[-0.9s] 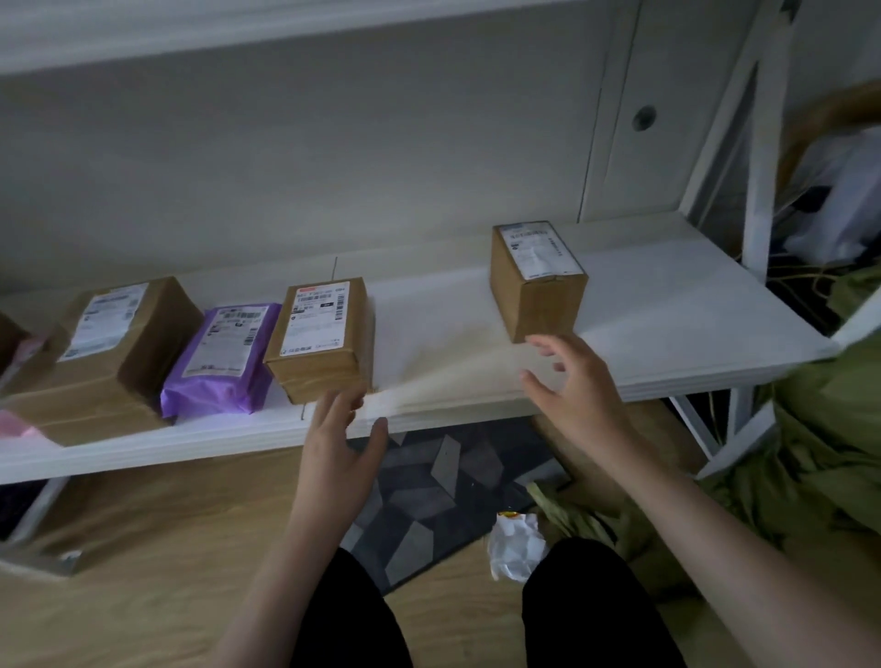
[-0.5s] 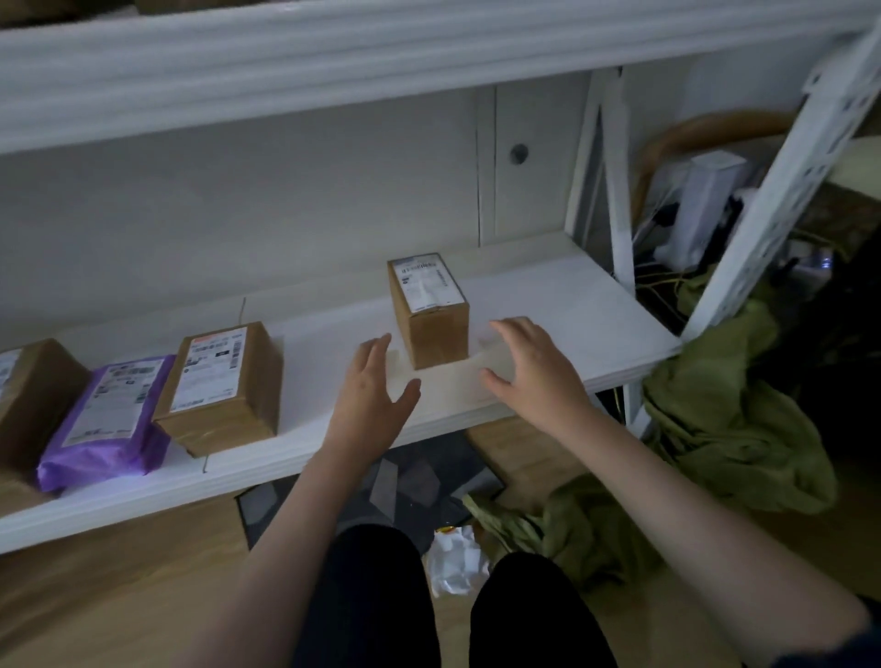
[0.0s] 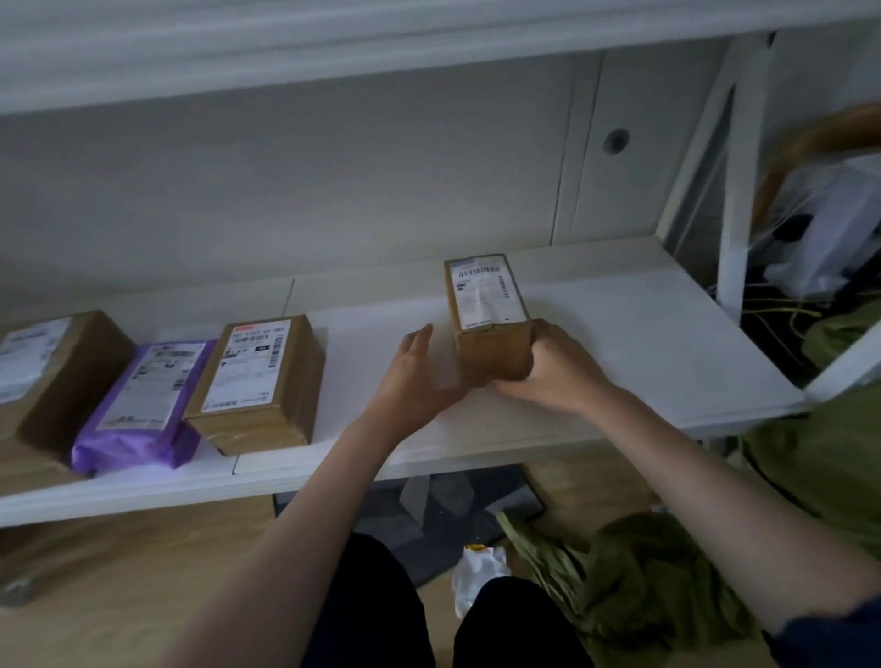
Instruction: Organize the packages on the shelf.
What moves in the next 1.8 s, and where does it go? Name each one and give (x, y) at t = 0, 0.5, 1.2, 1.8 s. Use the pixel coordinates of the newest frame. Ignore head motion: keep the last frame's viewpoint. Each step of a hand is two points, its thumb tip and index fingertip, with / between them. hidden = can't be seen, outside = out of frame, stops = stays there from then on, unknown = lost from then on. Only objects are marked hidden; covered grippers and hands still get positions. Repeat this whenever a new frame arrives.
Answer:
narrow brown cardboard box with white label: (487, 317) (460, 317) (429, 319) (405, 344)
left hand: (469, 382)/(430, 325) (465, 381)/(436, 323) (420, 390)/(394, 328) (417, 417)/(383, 344)
right hand: (482, 382)/(495, 327) (472, 373)/(491, 325) (450, 393)/(465, 334) (429, 408)/(435, 349)

